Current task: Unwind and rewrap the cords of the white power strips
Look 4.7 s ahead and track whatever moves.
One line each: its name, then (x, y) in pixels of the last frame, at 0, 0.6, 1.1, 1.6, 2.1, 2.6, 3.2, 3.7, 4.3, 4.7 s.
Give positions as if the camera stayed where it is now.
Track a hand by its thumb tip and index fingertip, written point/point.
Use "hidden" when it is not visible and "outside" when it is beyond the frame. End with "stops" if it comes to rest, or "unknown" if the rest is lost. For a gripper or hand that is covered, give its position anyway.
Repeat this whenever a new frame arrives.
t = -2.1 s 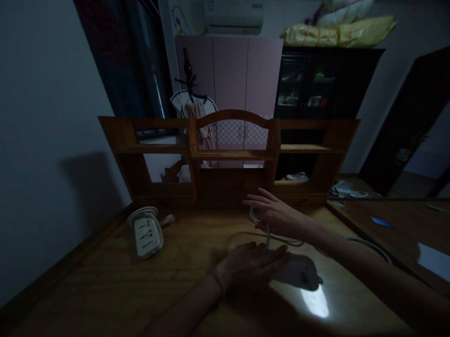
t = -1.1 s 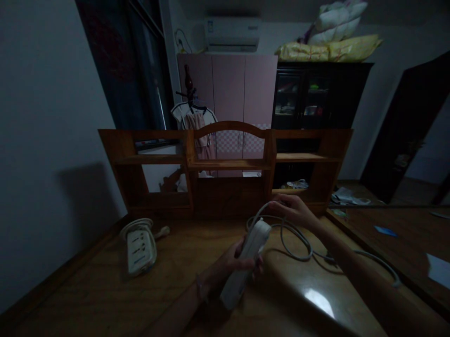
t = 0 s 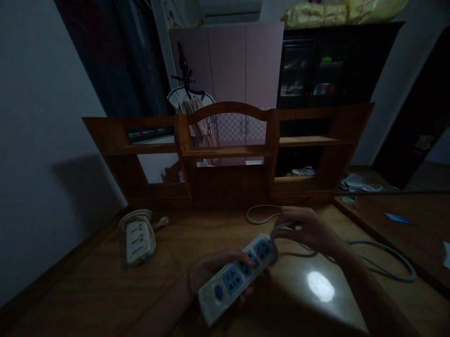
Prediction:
white power strip with blue sockets and grey cord: (238, 276) (237, 270) (232, 251) (227, 243) (223, 249) (234, 289) (237, 297) (237, 297) (237, 281) (230, 245)
left hand: (251, 262)/(261, 274) (249, 260)/(261, 263) (241, 235)/(249, 238) (235, 227)/(238, 230) (233, 234)/(238, 238) (246, 298)/(262, 285) (244, 312)/(257, 302) (247, 309)/(258, 301) (246, 287)/(259, 270) (239, 231)/(245, 233)
right hand: (275, 235)/(276, 234) (254, 231)/(246, 231) (251, 230)/(253, 241) (256, 229)/(256, 232) (267, 230)/(269, 228) (273, 268)/(272, 255) (270, 277)/(263, 263) (262, 266)/(259, 263) (254, 239)/(257, 246) (255, 230)/(253, 236)

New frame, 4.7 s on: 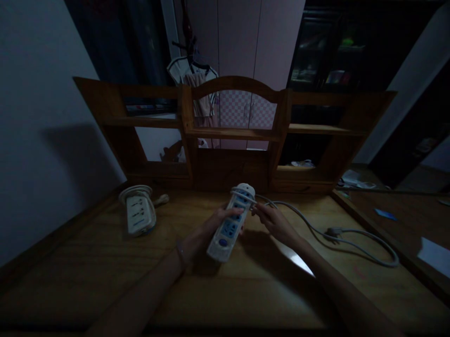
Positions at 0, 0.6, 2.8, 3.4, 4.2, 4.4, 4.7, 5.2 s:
white power strip with blue sockets and grey cord: (231, 224) (232, 224) (232, 254) (247, 246) (241, 227) (240, 224) (237, 221) (237, 225)
right hand: (257, 211)/(254, 217) (257, 211)/(260, 210) (259, 235)/(260, 229) (261, 216)/(257, 219) (262, 203)/(256, 203) (262, 203)/(258, 206) (262, 204)/(260, 209) (269, 215)/(253, 196)

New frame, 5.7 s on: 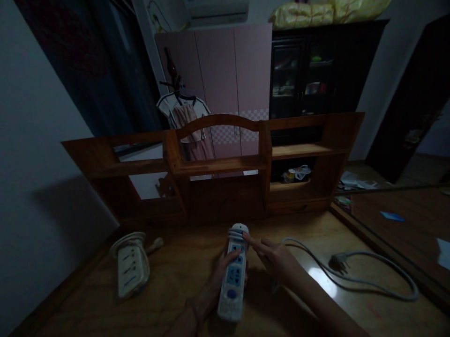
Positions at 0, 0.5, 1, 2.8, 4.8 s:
white power strip with blue sockets and grey cord: (234, 271) (237, 274) (240, 276) (196, 245) (244, 271)
left hand: (239, 249)/(243, 255) (243, 256)/(245, 253) (244, 256)/(245, 251) (197, 232)/(186, 227) (250, 280)/(249, 246)
right hand: (259, 251)/(246, 235) (256, 250)/(257, 228) (257, 249)/(252, 234) (256, 262)/(260, 267) (258, 255)/(255, 254)

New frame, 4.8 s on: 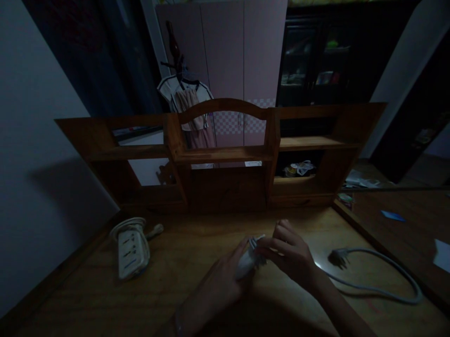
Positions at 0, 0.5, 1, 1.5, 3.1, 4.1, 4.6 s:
white power strip with blue sockets and grey cord: (245, 262) (239, 279) (242, 280) (244, 283) (227, 264) (231, 271) (225, 260)
left hand: (251, 271)/(252, 238) (245, 283)/(252, 273) (243, 283)/(254, 266) (243, 285)/(254, 273) (236, 243)/(237, 243) (241, 249)/(242, 246) (232, 239)/(234, 243)
right hand: (261, 247)/(258, 246) (255, 272)/(257, 261) (262, 261)/(260, 260) (259, 255)/(260, 258) (251, 246)/(255, 246) (252, 246)/(256, 249) (254, 243)/(253, 240)

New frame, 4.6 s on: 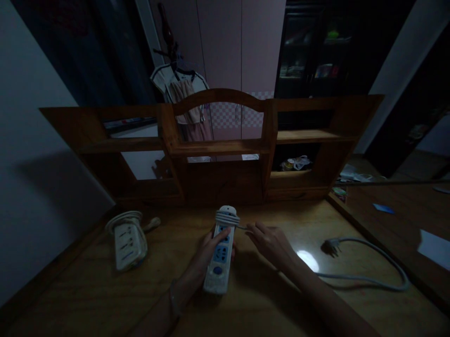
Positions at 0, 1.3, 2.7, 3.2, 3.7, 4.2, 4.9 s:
white power strip with blue sockets and grey cord: (221, 250) (222, 248) (224, 243) (210, 240) (225, 248) (223, 254) (218, 249)
left hand: (229, 230)/(231, 234) (231, 255)/(241, 230) (230, 246)/(218, 227) (209, 219)/(219, 231) (238, 234)/(231, 228) (230, 229)/(238, 240) (221, 221)/(231, 237)
right hand: (250, 233)/(249, 231) (244, 252)/(248, 248) (251, 236)/(245, 242) (246, 241)/(242, 236) (250, 243)/(243, 237) (260, 237)/(256, 229) (261, 239)/(257, 230)

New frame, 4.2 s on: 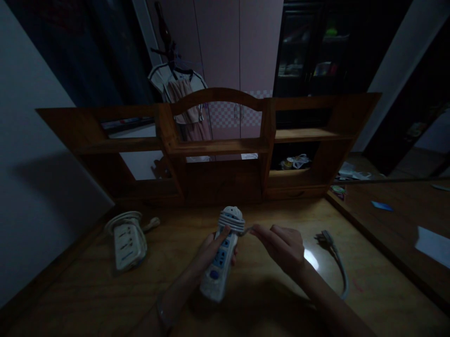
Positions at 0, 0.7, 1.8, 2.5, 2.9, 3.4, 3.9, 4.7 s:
white power strip with blue sockets and grey cord: (222, 253) (217, 248) (228, 234) (231, 242) (218, 241) (219, 244) (233, 259) (236, 266)
left hand: (229, 228)/(237, 239) (219, 220)/(231, 236) (236, 238)/(223, 223) (234, 248)/(226, 227) (218, 247)/(228, 229) (227, 251)/(232, 237) (236, 257)/(244, 251) (230, 261)/(240, 253)
right hand: (259, 236)/(255, 228) (260, 238)/(255, 229) (251, 277)/(239, 263) (250, 261)/(238, 251) (244, 256)/(232, 250) (249, 247)/(252, 244) (249, 248)/(252, 245) (249, 242)/(240, 240)

